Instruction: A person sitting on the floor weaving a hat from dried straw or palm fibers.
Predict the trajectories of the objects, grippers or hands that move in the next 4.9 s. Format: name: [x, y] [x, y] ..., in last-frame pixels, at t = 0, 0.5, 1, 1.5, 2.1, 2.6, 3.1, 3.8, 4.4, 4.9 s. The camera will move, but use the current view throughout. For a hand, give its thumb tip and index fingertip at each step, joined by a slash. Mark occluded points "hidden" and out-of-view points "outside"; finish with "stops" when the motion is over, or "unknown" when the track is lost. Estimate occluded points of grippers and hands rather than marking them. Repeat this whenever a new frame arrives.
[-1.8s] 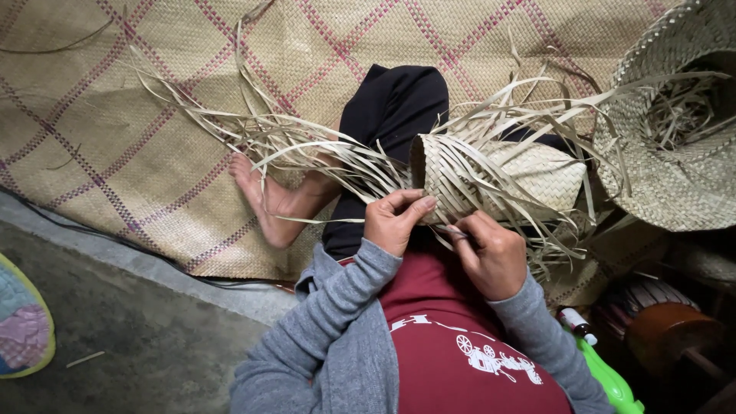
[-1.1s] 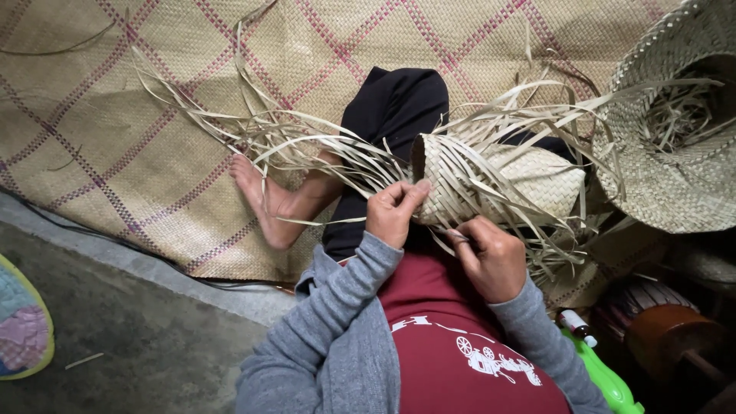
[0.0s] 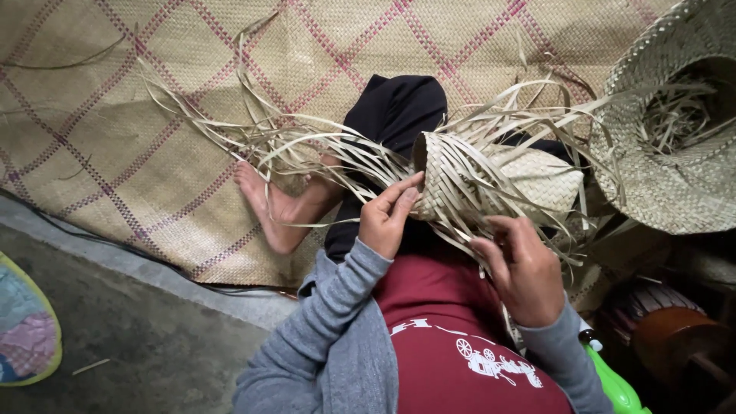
left hand: [415, 193]/[422, 175] [435, 211]/[433, 191] [429, 197]/[427, 184] [434, 207]/[428, 190] [425, 205]/[429, 194] [429, 211]/[437, 200] [430, 213]/[439, 204] [431, 220]/[435, 206] stops
right hand: [475, 238]/[486, 222] [467, 237]/[455, 223] [471, 235]/[456, 225] [469, 237]/[452, 227] stops

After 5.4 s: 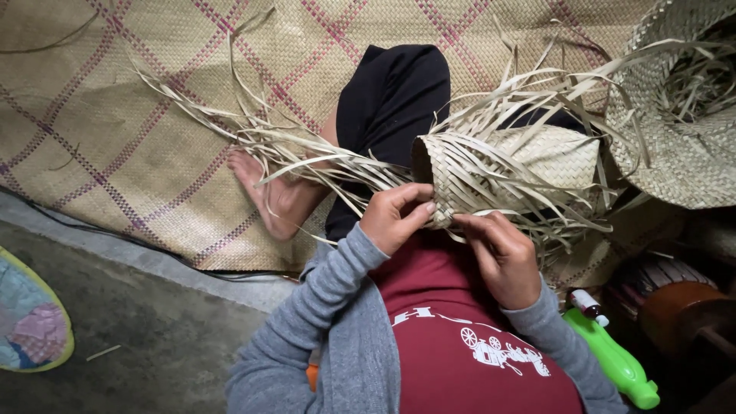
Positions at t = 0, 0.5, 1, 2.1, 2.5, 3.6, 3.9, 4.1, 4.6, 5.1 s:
partly woven straw hat with loose strands: [501, 173] [501, 174] [527, 182] [515, 193] [524, 191] [565, 240] [570, 251] [570, 244] [523, 189] [514, 183]
left hand: [434, 208]/[438, 197] [434, 208]/[439, 189] [377, 243]/[391, 218] [430, 218]/[444, 221] [441, 219]/[454, 219] unknown
right hand: [468, 230]/[453, 217] [463, 226]/[460, 215] [460, 219]/[459, 214] [465, 245]/[464, 239] [464, 238]/[466, 230] [450, 232]/[450, 225] stops

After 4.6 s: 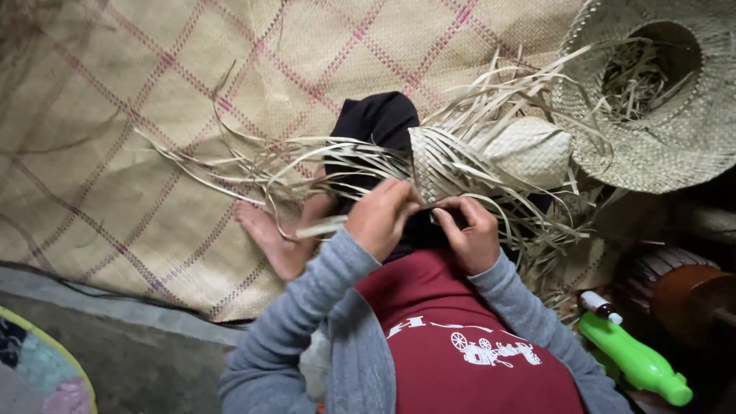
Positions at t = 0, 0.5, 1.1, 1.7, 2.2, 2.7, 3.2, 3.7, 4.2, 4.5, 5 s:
left hand: [419, 208]/[416, 205] [413, 200]/[411, 195] [418, 193]/[417, 189] [413, 194]/[411, 184] [414, 197]/[414, 189] [414, 196]/[414, 188] [416, 197]/[413, 188] [416, 199]/[412, 185] [409, 202]/[407, 184] [334, 193]/[340, 157] [415, 221]/[416, 199]

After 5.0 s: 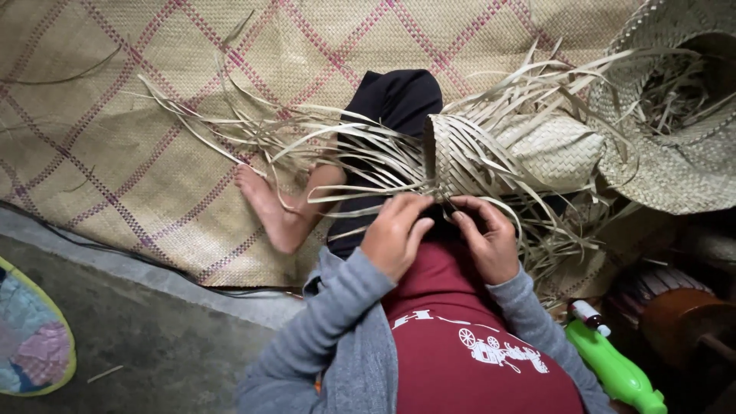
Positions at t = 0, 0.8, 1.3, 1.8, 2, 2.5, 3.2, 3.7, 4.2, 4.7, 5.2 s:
partly woven straw hat with loose strands: [512, 155] [504, 156] [502, 154] [502, 152] [502, 155] [499, 157] [508, 170] [501, 166] [495, 162] stops
left hand: [432, 222]/[436, 199] [435, 199]/[428, 189] [437, 193]/[431, 188] [427, 181]/[428, 180] [435, 184]/[430, 180] [428, 185]/[419, 176] [441, 193]/[427, 185] [419, 180]/[418, 170] [434, 184]/[426, 182] stops
right hand: [454, 217]/[451, 202] [449, 220]/[447, 203] [451, 216]/[445, 197] [472, 231]/[454, 204] [476, 236]/[459, 213] [552, 311]/[534, 284] [490, 241]/[498, 238] [448, 207]/[458, 210] [449, 219]/[460, 229] [495, 262]/[503, 269] [512, 281]/[520, 291]

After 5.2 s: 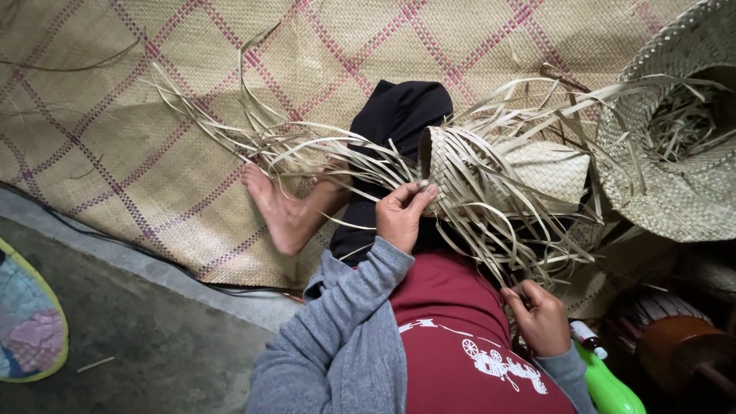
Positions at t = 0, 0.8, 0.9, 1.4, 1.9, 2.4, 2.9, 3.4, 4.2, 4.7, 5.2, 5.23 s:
partly woven straw hat with loose strands: [501, 173] [503, 172] [503, 173] [498, 178] [509, 175] [500, 189] [499, 187] [498, 183] [497, 181] [494, 184] [485, 173] [486, 173]
left hand: [432, 192]/[430, 184] [431, 193]/[429, 184] [431, 193]/[429, 184] [430, 192]/[434, 198] [449, 206]/[445, 200] [431, 200]/[438, 188] [430, 197]/[434, 186] [431, 194]/[435, 181] [440, 192]/[438, 176] [441, 192]/[441, 176] [442, 159]/[443, 142] [442, 158]/[443, 142]
right hand: [507, 294]/[514, 305] [513, 307]/[519, 315] [513, 307]/[518, 315] [573, 315]/[582, 309] [479, 290]/[466, 266] [480, 229]/[469, 215] [481, 237]/[467, 225] [473, 214]/[476, 200] [483, 207]/[483, 205] [474, 207]/[477, 205] [470, 183]/[479, 179] [470, 182]/[479, 178]

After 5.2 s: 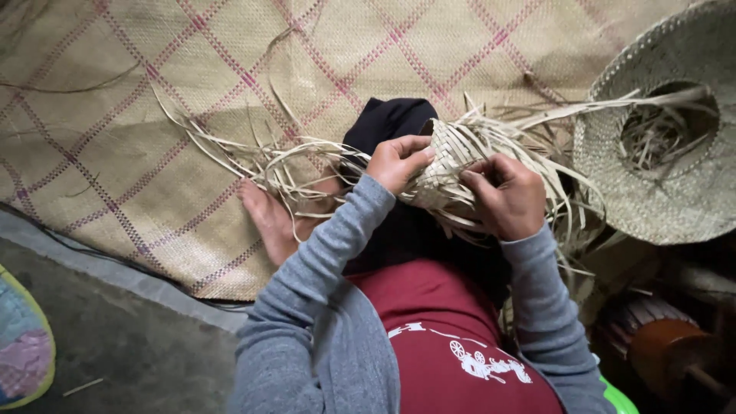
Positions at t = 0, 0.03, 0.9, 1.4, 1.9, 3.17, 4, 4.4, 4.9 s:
partly woven straw hat with loose strands: [477, 170] [478, 169] [487, 172] [484, 179] [489, 180] [488, 180] [486, 186] [483, 182] [477, 179]
left hand: [436, 159]/[435, 144] [435, 158]/[436, 143] [428, 172]/[431, 152] [440, 196]/[435, 164] [436, 192]/[438, 177] [438, 208]/[438, 190] [435, 178]/[420, 203] [436, 174]/[424, 198] [419, 194]/[425, 167]
right hand: [463, 179]/[471, 174] [462, 178]/[472, 174] [464, 372]/[473, 360] [506, 206]/[489, 203] [469, 220]/[456, 202] [467, 239]/[482, 249] unknown

